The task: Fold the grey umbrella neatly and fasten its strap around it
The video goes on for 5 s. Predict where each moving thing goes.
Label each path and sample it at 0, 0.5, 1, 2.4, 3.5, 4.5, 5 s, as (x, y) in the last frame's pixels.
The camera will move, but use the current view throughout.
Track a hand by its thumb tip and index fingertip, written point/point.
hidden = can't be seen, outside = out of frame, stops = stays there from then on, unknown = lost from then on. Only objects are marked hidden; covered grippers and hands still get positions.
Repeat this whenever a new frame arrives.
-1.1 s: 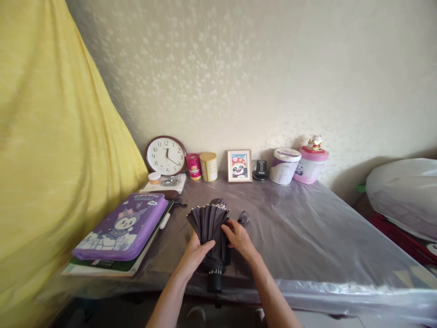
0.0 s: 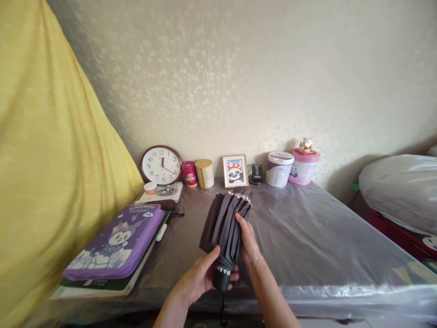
dark grey folding umbrella: (226, 235) (231, 237) (236, 240) (239, 243) (235, 236) (229, 257) (224, 258)
left hand: (220, 247)/(233, 258) (242, 273)/(238, 285) (245, 275)/(240, 280) (241, 271)/(233, 257) (230, 255)/(225, 222) (237, 261)/(241, 258) (231, 258)/(236, 263)
right hand: (236, 214)/(230, 215) (239, 214)/(237, 212) (246, 210)/(238, 213) (244, 210)/(245, 211) (233, 215)/(237, 213) (235, 215)/(223, 216) (235, 217)/(223, 219)

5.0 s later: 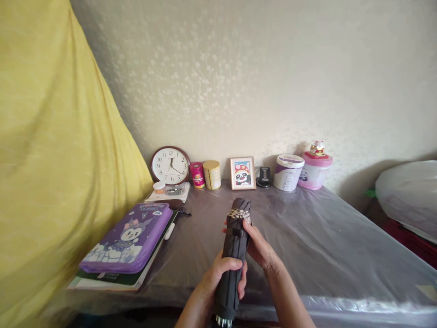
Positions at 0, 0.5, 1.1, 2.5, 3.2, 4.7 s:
dark grey folding umbrella: (232, 261) (218, 256) (215, 257) (214, 257) (213, 256) (221, 260)
left hand: (239, 262)/(244, 267) (224, 255)/(228, 266) (221, 253)/(224, 264) (220, 253)/(223, 264) (219, 253)/(222, 263) (232, 258)/(228, 237)
right hand: (244, 220)/(231, 222) (243, 239)/(239, 228) (243, 235)/(242, 228) (247, 227)/(243, 227) (250, 229)/(246, 229) (234, 232)/(227, 234)

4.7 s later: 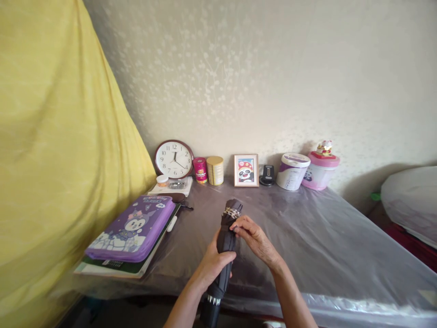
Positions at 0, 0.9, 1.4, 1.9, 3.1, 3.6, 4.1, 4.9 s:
dark grey folding umbrella: (223, 255) (223, 256) (224, 256) (226, 256) (241, 245) (236, 240) (236, 236) (236, 236)
left hand: (234, 254)/(231, 233) (232, 256)/(227, 230) (234, 256)/(231, 234) (238, 254)/(233, 238) (249, 257)/(241, 237) (243, 248)/(233, 233) unknown
right hand: (237, 229)/(230, 230) (233, 230)/(232, 225) (232, 233)/(226, 230) (235, 223)/(235, 217) (260, 210)/(249, 210) (248, 214)/(248, 208) (242, 217)/(248, 208) (242, 216)/(250, 213)

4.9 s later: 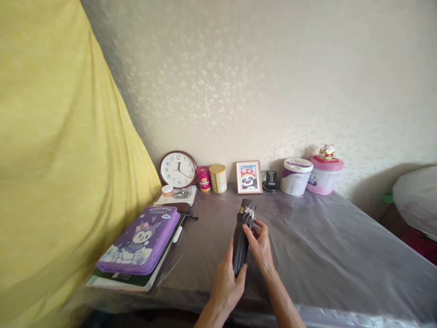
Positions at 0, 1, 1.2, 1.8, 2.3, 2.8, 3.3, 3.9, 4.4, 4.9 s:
dark grey folding umbrella: (240, 246) (240, 246) (240, 246) (240, 246) (239, 246) (233, 244) (230, 260) (229, 282) (223, 295) (227, 292)
left hand: (243, 265)/(234, 238) (243, 264)/(233, 238) (244, 266)/(233, 238) (242, 265)/(233, 238) (242, 263)/(233, 239) (238, 255)/(237, 253) (230, 269)/(237, 288) (214, 296)/outside (195, 320)/outside (184, 311)/(196, 285)
right hand: (245, 225)/(253, 222) (249, 226)/(251, 234) (249, 225)/(251, 234) (250, 225)/(249, 233) (250, 225)/(250, 234) (259, 222)/(259, 227) (248, 241)/(242, 236) (245, 264)/(248, 239) unknown

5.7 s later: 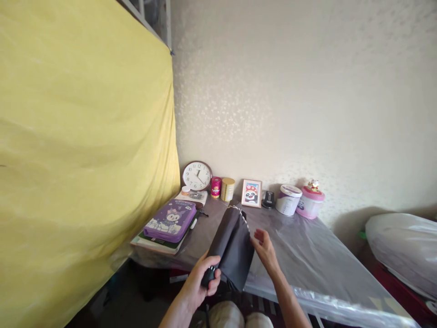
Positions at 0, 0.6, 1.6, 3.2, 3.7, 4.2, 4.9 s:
dark grey folding umbrella: (231, 248) (239, 262) (236, 258) (247, 234) (244, 238) (241, 248) (239, 249)
left hand: (219, 256)/(218, 261) (217, 266)/(213, 291) (219, 263)/(216, 246) (228, 234)/(229, 235) (230, 241)/(225, 234) (229, 254)/(222, 240) (227, 255)/(223, 248)
right hand: (250, 237)/(255, 232) (252, 226)/(249, 225) (264, 239)/(263, 238) (260, 237)/(251, 239) (267, 231)/(253, 232) (259, 244)/(262, 245) (256, 251)/(256, 260)

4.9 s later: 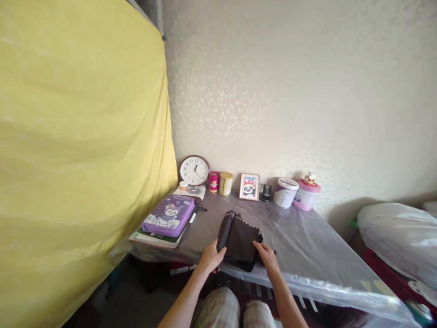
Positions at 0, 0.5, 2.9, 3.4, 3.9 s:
dark grey folding umbrella: (238, 241) (237, 240) (234, 239) (230, 237) (230, 240)
left hand: (226, 247)/(222, 241) (221, 248)/(215, 235) (220, 234)/(223, 233) (216, 231)/(217, 232) (208, 229)/(210, 230)
right hand: (254, 242)/(255, 251) (255, 241)/(255, 248) (226, 205)/(226, 202) (239, 210)/(237, 208) (264, 242)/(257, 239)

